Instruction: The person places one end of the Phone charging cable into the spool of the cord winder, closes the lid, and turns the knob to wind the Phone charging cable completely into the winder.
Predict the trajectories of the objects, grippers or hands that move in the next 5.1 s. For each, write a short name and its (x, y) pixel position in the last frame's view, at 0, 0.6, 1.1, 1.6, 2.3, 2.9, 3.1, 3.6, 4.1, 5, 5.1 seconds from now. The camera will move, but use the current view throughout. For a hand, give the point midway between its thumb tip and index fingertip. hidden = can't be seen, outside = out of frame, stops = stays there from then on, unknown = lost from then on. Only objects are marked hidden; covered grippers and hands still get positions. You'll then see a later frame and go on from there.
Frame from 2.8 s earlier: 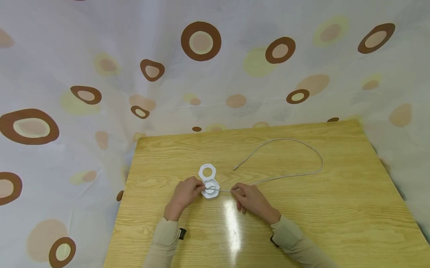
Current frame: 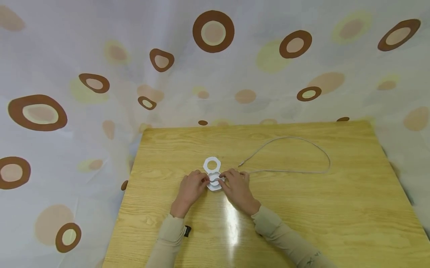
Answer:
left hand: (214, 181) (214, 181) (215, 180) (216, 181) (216, 177) (216, 176) (216, 176) (216, 176) (216, 176) (211, 167) (211, 166)
right hand: (223, 178) (224, 178) (225, 178) (228, 178) (228, 176) (230, 177) (230, 177) (229, 177) (230, 177) (229, 166) (230, 166)

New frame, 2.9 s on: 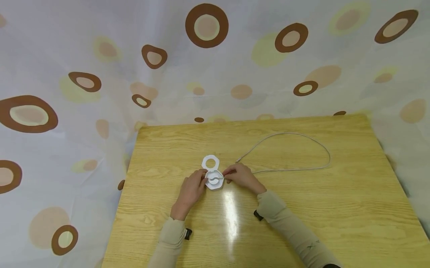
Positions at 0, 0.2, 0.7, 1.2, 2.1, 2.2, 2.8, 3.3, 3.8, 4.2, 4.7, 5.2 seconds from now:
left hand: (213, 174) (213, 173) (213, 173) (213, 173) (208, 164) (209, 164) (207, 161) (208, 165) (207, 171) (209, 176) (212, 176) (214, 177)
right hand: (228, 175) (228, 175) (227, 175) (227, 174) (227, 163) (227, 163) (228, 159) (230, 162) (229, 166) (228, 171) (228, 174) (228, 176)

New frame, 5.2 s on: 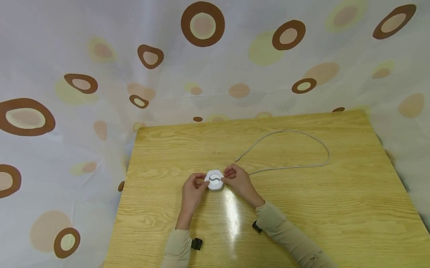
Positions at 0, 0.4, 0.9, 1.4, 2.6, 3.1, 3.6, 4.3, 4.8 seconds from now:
white hexagonal cord winder: (214, 179) (214, 180) (215, 180) (215, 180) (214, 180) (219, 180) (224, 180) (227, 180) (228, 180)
right hand: (228, 175) (227, 175) (227, 175) (223, 173) (217, 179) (221, 178) (226, 178) stops

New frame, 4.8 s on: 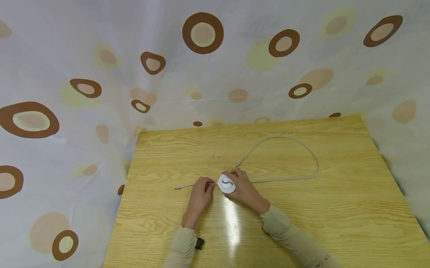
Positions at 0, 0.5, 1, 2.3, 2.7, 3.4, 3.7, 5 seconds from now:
white hexagonal cord winder: (227, 183) (235, 182) (238, 180) (239, 180) (242, 180) (251, 180) (253, 179) (255, 179)
grey phone charging cable: (317, 173) (314, 172) (314, 173) (305, 168) stops
right hand: (228, 180) (236, 179) (238, 178) (240, 178) (242, 178) (251, 177) (253, 177) (255, 176)

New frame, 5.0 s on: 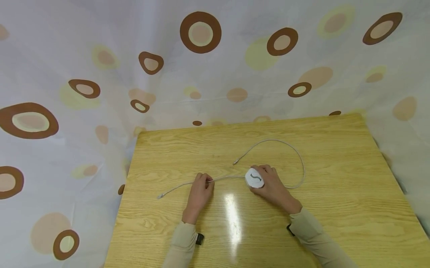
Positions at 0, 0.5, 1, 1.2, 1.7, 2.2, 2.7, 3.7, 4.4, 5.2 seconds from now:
white hexagonal cord winder: (255, 178) (261, 175) (267, 171) (271, 168) (283, 160) (288, 153) (292, 150) (295, 147) (308, 140) (319, 135)
grey phone charging cable: (304, 168) (303, 168) (303, 168) (305, 169) (298, 161) (302, 155) (307, 153) (310, 151) (325, 146) (331, 148)
left hand: (218, 180) (218, 179) (217, 178) (214, 176) (212, 176) (216, 170) (228, 161) (235, 158) (231, 169) (223, 179)
right hand: (255, 175) (261, 173) (267, 170) (270, 167) (281, 157) (288, 151) (292, 148) (294, 144) (308, 137) (317, 132)

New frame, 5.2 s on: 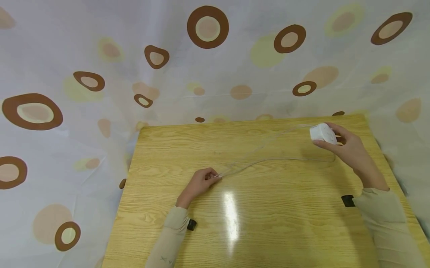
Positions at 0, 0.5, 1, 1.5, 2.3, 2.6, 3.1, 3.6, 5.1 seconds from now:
white hexagonal cord winder: (323, 135) (323, 140) (320, 144) (319, 147) (317, 153) (317, 155) (315, 159) (313, 157) (314, 154)
grey phone charging cable: (335, 148) (335, 154) (333, 156) (333, 159) (329, 162) (328, 163) (326, 166) (321, 165) (321, 165)
left hand: (224, 177) (220, 180) (216, 179) (213, 179) (201, 177) (198, 175) stops
right hand: (321, 132) (320, 138) (319, 140) (317, 142) (316, 150) (316, 151) (315, 154) (309, 150) (315, 147)

